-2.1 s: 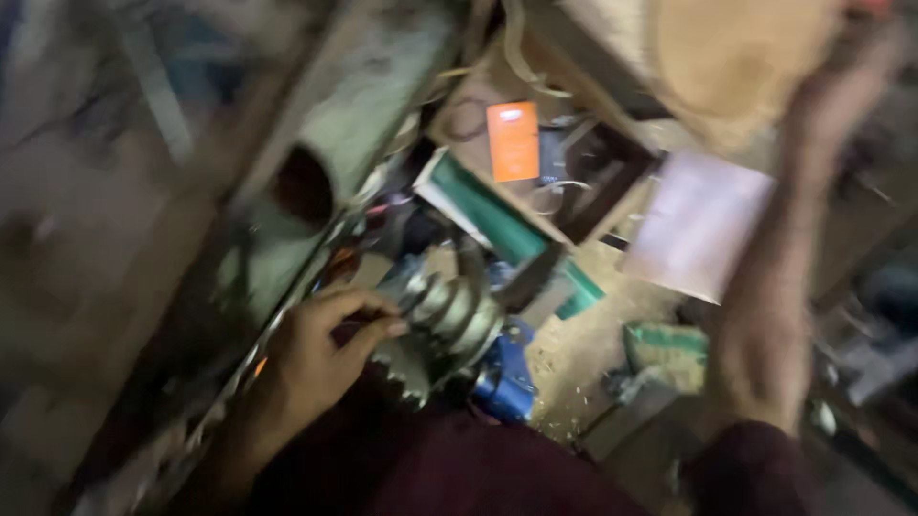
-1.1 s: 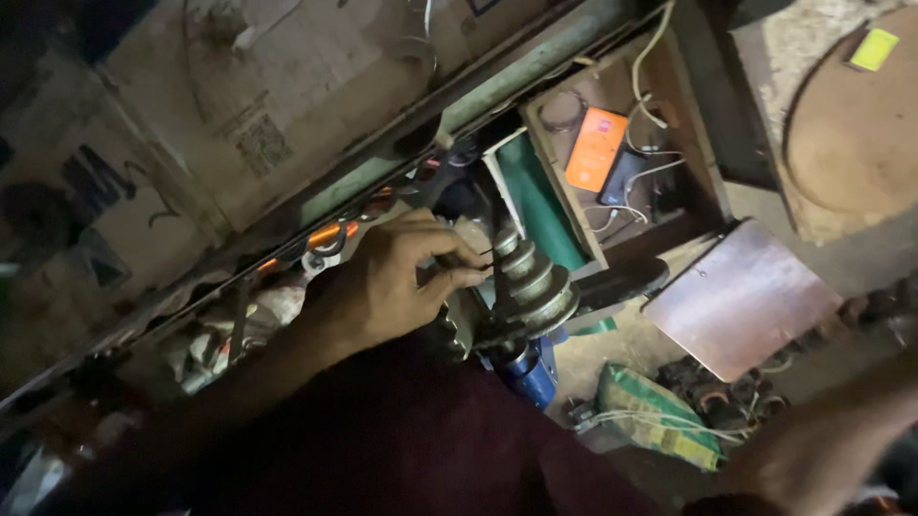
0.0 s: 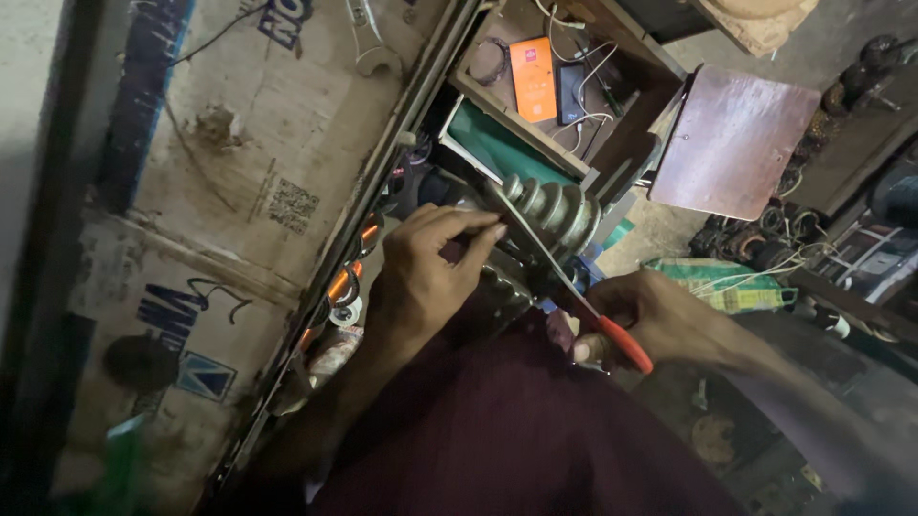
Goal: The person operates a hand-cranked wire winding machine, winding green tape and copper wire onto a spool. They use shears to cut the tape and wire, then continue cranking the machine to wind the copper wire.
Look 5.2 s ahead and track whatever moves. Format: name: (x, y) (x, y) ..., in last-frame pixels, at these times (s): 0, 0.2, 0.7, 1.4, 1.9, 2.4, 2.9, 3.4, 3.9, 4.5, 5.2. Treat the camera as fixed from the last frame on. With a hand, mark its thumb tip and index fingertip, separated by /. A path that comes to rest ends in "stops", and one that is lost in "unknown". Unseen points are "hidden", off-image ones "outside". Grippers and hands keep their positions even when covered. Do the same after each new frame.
red-handled shears: (574, 294) (572, 292) (580, 305) (513, 359) (629, 413) (652, 450) (655, 452) (653, 449) (564, 447) (582, 443) (622, 400)
small bundle of thin wire: (502, 234) (505, 236) (497, 245) (352, 338) outside (616, 512) (616, 497) (608, 513) (602, 483) (557, 384) hidden
left hand: (499, 229)/(493, 214) (497, 229)/(491, 214) (471, 230)/(466, 223) (370, 302)/(355, 307) (484, 458)/(488, 474) (605, 476)/(602, 469) (608, 457)/(607, 441) (603, 473)/(611, 477) (575, 418)/(583, 408) (548, 357)/(542, 342) (171, 248)/(141, 250)
right hand: (574, 358)/(576, 331) (572, 355)/(580, 328) (578, 368)/(590, 336) (485, 410)/(498, 380) (548, 436)/(564, 418) (588, 467)/(598, 458) (586, 468)/(598, 467) (593, 467)/(602, 463) (537, 488)/(557, 444) (549, 514)/(555, 459) (552, 444)/(570, 419)

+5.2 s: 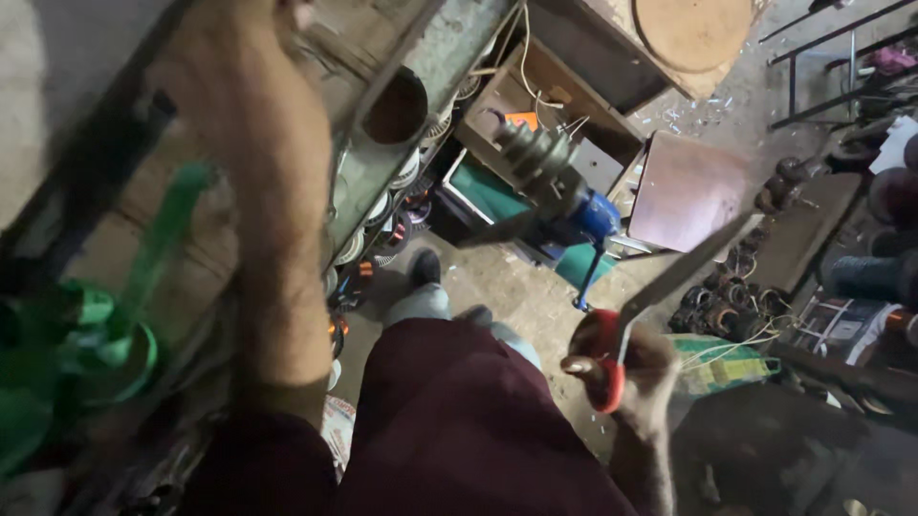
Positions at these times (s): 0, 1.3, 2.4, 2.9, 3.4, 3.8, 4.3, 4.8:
winding machine arm with stepped metal formers: (538, 155) (538, 155) (523, 171) (530, 154) (538, 133) (533, 152) (538, 159) (538, 159)
blue crank handle: (587, 287) (587, 287) (599, 259) (596, 254) (599, 222) (621, 195) (606, 224) (606, 224)
left hand: (285, 28)/outside (279, 145)/(316, 127) (285, 145)/(317, 130) (363, 166)/(355, 126) (480, 291)/(444, 282) (474, 348)/(434, 342) (320, 450)/(269, 447) (130, 392)/(100, 393)
right hand: (569, 366)/(584, 346) (819, 142)/(819, 124) (589, 241)/(596, 230) (587, 237)/(597, 220) (583, 202)/(580, 171) (575, 199)/(573, 170) (551, 325)/(573, 297) (547, 373)/(563, 343)

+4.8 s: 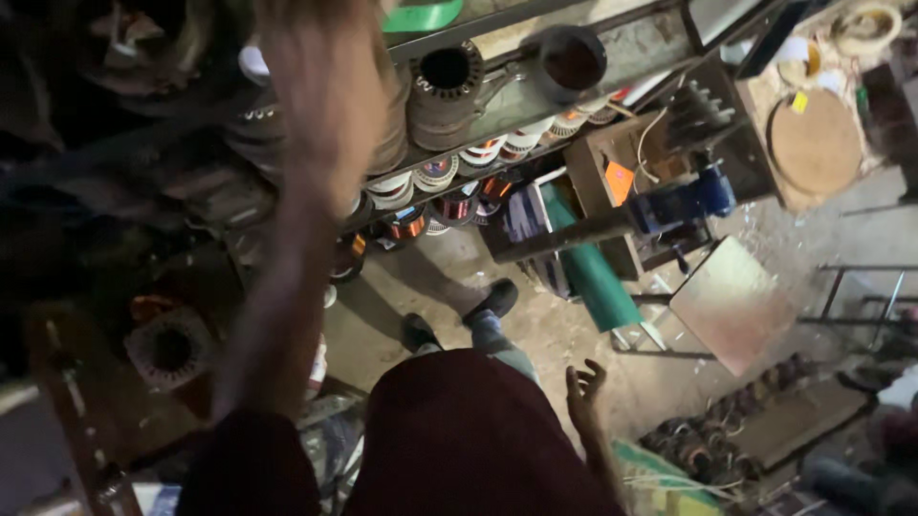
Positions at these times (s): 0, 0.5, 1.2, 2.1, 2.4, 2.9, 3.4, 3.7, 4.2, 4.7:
green tape strip: (420, 14) (498, 286) (526, 288) (553, 173) (616, 200) (692, 84) (705, 63) (720, 42) (689, 69) (674, 82)
left hand: (376, 42)/(370, 17) (497, 356)/(501, 338) (383, 320)/(376, 299) (512, 180)/(508, 161) (635, 164)/(645, 144) (684, 94)/(706, 89) (591, 151)/(596, 152) (629, 117)/(625, 133) (653, 118)/(644, 125) (641, 126)/(641, 122)
right hand: (565, 353)/(588, 341) (545, 323)/(524, 311) (660, 271)/(651, 284) (550, 300)/(537, 263) (604, 274)/(626, 179) (588, 165)/(568, 155) (639, 129)/(610, 127) (637, 138)/(612, 134) (579, 160)/(583, 149) (565, 162)/(573, 152)

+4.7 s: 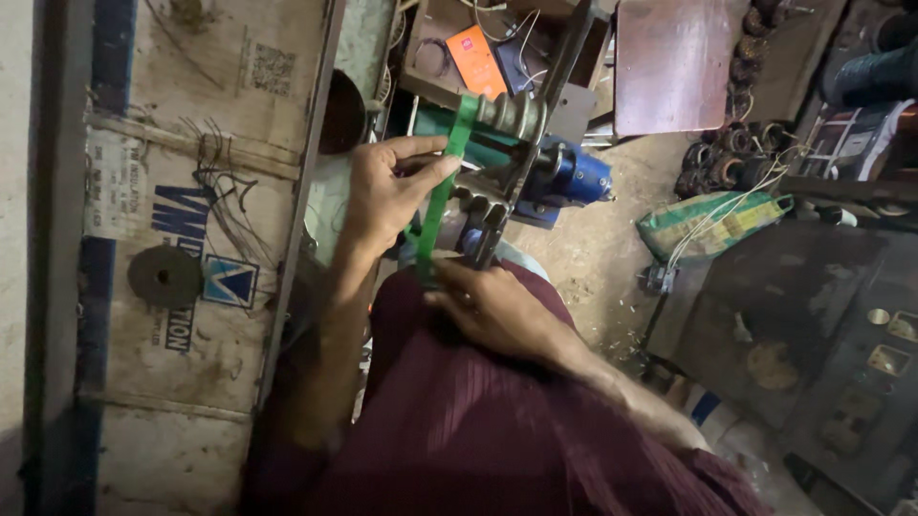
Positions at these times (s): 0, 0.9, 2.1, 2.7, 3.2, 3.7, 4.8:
green tape strip: (446, 179) (455, 137) (455, 132) (452, 132) (454, 133) (446, 138) (456, 133)
left hand: (454, 163)/(449, 141) (448, 169)/(447, 152) (451, 173)/(429, 146) (443, 174)/(431, 162) (450, 174)/(426, 130) (438, 177)/(431, 160) (452, 173)/(441, 169)
right hand: (432, 298)/(426, 261) (462, 111)/(457, 98) (610, 129)/(577, 142) (582, 123)/(561, 134) (596, 119)/(569, 130) (674, 130)/(620, 161) (587, 116)/(560, 148)

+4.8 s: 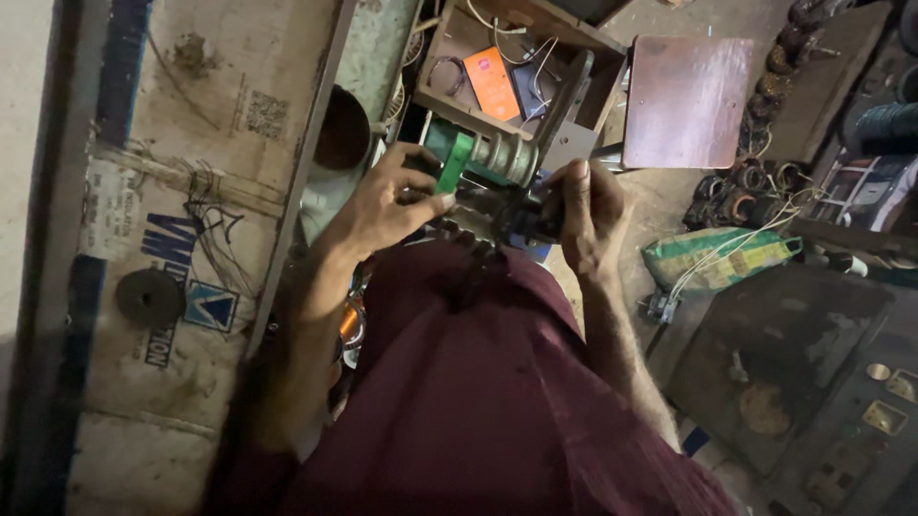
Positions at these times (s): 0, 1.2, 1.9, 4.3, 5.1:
green tape strip: (455, 163) (457, 163) (456, 165) (447, 497) (447, 497)
left hand: (447, 202)/(438, 195) (444, 199)/(426, 161) (448, 202)/(439, 183) unknown
right hand: (581, 163)/(554, 188) (578, 163)/(555, 185) (665, 181)/(636, 191) (560, 340)/(564, 317) (443, 269)/(435, 228)

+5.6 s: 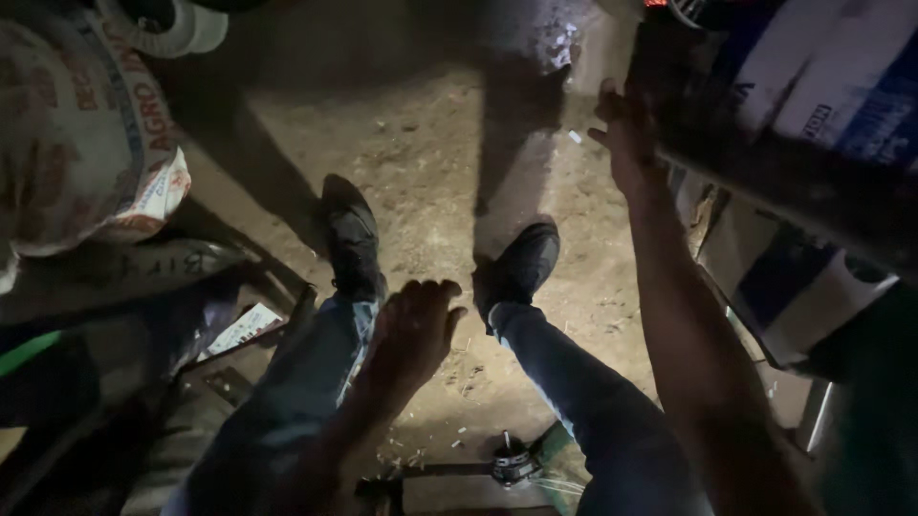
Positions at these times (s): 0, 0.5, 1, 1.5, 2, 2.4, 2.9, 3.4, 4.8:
black wire spool with purple label: (691, 9) (691, 9) (691, 9) (667, 24) (542, 153) stops
left hand: (466, 317)/(458, 295) (463, 304)/(460, 280) (442, 300)/(437, 284) (453, 307)/(451, 289) (475, 304)/(471, 293) (473, 297)/(467, 285) (484, 299)/(479, 284) (470, 296)/(463, 281) (462, 293)/(459, 282)
right hand: (599, 78)/(612, 58) (447, 111)/(444, 81) (549, 16)/(531, 24) (660, 12)/outside (518, 209)/(535, 193) (553, 185)/(556, 158) (581, 86)/(583, 74) (600, 86)/(598, 84) (589, 163)/(584, 145)

